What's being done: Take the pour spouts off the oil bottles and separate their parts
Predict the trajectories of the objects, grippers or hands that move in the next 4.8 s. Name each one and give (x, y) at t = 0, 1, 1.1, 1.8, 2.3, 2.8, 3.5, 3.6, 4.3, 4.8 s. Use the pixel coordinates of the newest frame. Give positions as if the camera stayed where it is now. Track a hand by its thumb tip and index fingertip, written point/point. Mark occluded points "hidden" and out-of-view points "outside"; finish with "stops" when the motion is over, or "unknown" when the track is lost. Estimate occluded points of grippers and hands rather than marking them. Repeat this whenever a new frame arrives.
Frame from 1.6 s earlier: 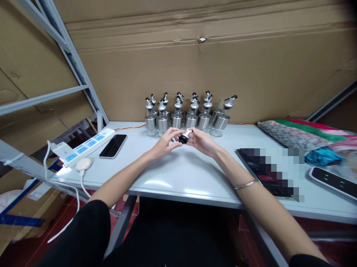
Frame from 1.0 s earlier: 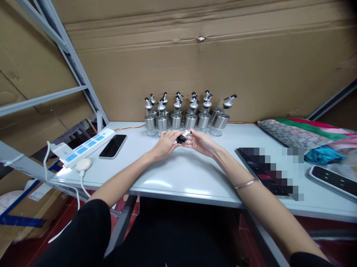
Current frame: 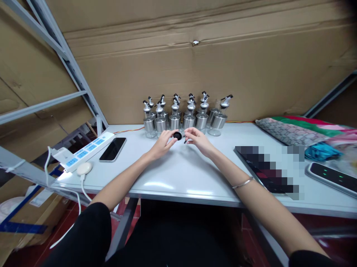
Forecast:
silver pour spout with black stopper: (177, 136) (177, 140) (177, 141) (178, 144) (179, 139) (179, 136) (175, 141) stops
small black spout lever: hidden hidden hidden hidden hidden hidden (187, 147) (187, 147) (185, 147) (180, 134)
left hand: (177, 139)/(179, 131) (176, 143)/(173, 145) (175, 144)/(173, 145) (176, 147)/(173, 151) (177, 144)/(175, 144) (179, 142)/(181, 134) (172, 147)/(177, 142) (173, 148)/(177, 140) (176, 149)/(179, 129) (176, 149)/(177, 126)
right hand: (184, 132)/(185, 133) (178, 145)/(179, 139) (179, 146)/(179, 139) (181, 148)/(180, 142) (182, 145)/(183, 138) (180, 142)/(183, 136) (189, 149)/(187, 148) (191, 150)/(186, 147) (188, 144)/(188, 145) (183, 136)/(189, 134)

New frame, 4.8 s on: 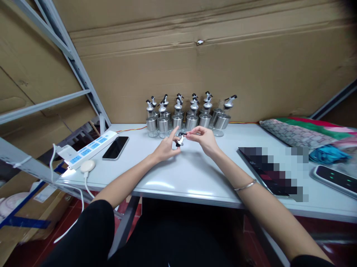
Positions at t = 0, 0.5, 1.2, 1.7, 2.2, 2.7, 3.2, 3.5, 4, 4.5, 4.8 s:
silver pour spout with black stopper: (180, 142) (179, 140) (177, 140) (180, 141) (182, 145) (185, 139) (184, 140) (185, 139) (185, 139) (187, 141) (187, 142)
left hand: (178, 149)/(180, 126) (177, 147)/(182, 127) (176, 146)/(181, 132) (178, 147)/(183, 133) (178, 152)/(186, 137) (180, 146)/(183, 133) (181, 141)/(182, 138) (181, 139)/(180, 139) (180, 138)/(179, 141) (182, 139)/(180, 140) (182, 141)/(179, 141)
right hand: (186, 136)/(192, 134) (184, 139)/(189, 136) (183, 141)/(187, 136) (186, 140)/(179, 139) (189, 146)/(181, 144) (186, 135)/(185, 137) (182, 142)/(182, 142) (182, 142)/(183, 141) (179, 143)/(185, 140) (179, 142)/(186, 143) (180, 143)/(184, 143)

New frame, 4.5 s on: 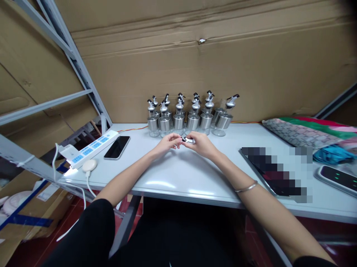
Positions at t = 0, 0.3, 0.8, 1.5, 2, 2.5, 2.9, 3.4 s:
left hand: (184, 139)/(181, 139) (183, 140)/(181, 140) (184, 142)/(182, 141) (184, 140)/(181, 140) (184, 140)/(181, 140) (184, 141)/(181, 140) (183, 139)/(182, 142) (185, 140)/(185, 148)

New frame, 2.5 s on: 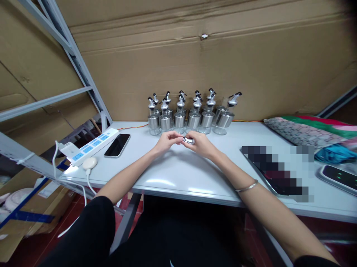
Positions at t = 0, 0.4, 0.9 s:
left hand: (185, 139)/(182, 139) (183, 137)/(182, 140) (186, 138)/(186, 147)

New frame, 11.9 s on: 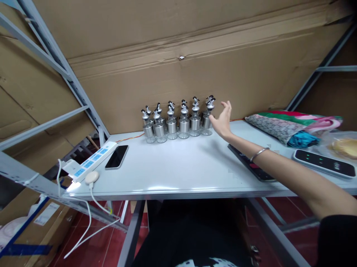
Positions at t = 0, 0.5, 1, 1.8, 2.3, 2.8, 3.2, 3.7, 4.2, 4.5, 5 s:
glass oil bottle with steel sleeve: (149, 131) (149, 131) (149, 131) (149, 131) (149, 131) (150, 135) (164, 142) (179, 149) (180, 150) (181, 152) (181, 155)
silver pour spout with black stopper: (145, 115) (145, 115) (145, 115) (145, 115) (145, 115) (145, 118) (174, 131) (184, 131) stops
right hand: (210, 116)/(220, 102) (191, 127)/(195, 113) (194, 128)/(195, 121) (189, 137)/(187, 132) (189, 136)/(189, 130) (198, 128)/(202, 123) (196, 125)/(196, 123) (185, 135)/(185, 134) (181, 134)/(179, 130) (180, 134)/(177, 131) (176, 135)/(180, 134)

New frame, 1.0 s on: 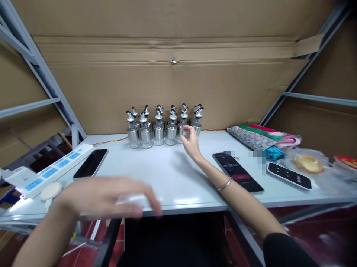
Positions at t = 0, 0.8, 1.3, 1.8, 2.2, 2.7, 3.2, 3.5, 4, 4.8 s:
glass oil bottle with steel sleeve: (133, 136) (133, 136) (133, 136) (133, 139) (149, 148) (164, 157) (165, 159) (166, 161) (166, 164) (167, 167)
silver pour spout with black stopper: (130, 116) (130, 116) (130, 116) (130, 119) (160, 137) (171, 139) (171, 140) (169, 140) (170, 142) (171, 143)
left hand: (143, 158)/(149, 153) (145, 147)/(147, 137) (133, 140)/(123, 131) (140, 142)/(132, 136) (151, 155)/(149, 143) (172, 168)/(164, 150) (173, 170)/(167, 148) (174, 172)/(169, 148) (171, 180)/(173, 167) (171, 183)/(174, 169)
right hand: (182, 136)/(183, 128) (176, 144)/(174, 139) (176, 144)/(176, 137) (185, 136)/(189, 131) (184, 133)/(183, 130) (172, 144)/(172, 142) (169, 143)/(166, 138) (167, 143)/(164, 138) (163, 144)/(166, 143) (169, 147)/(166, 148)

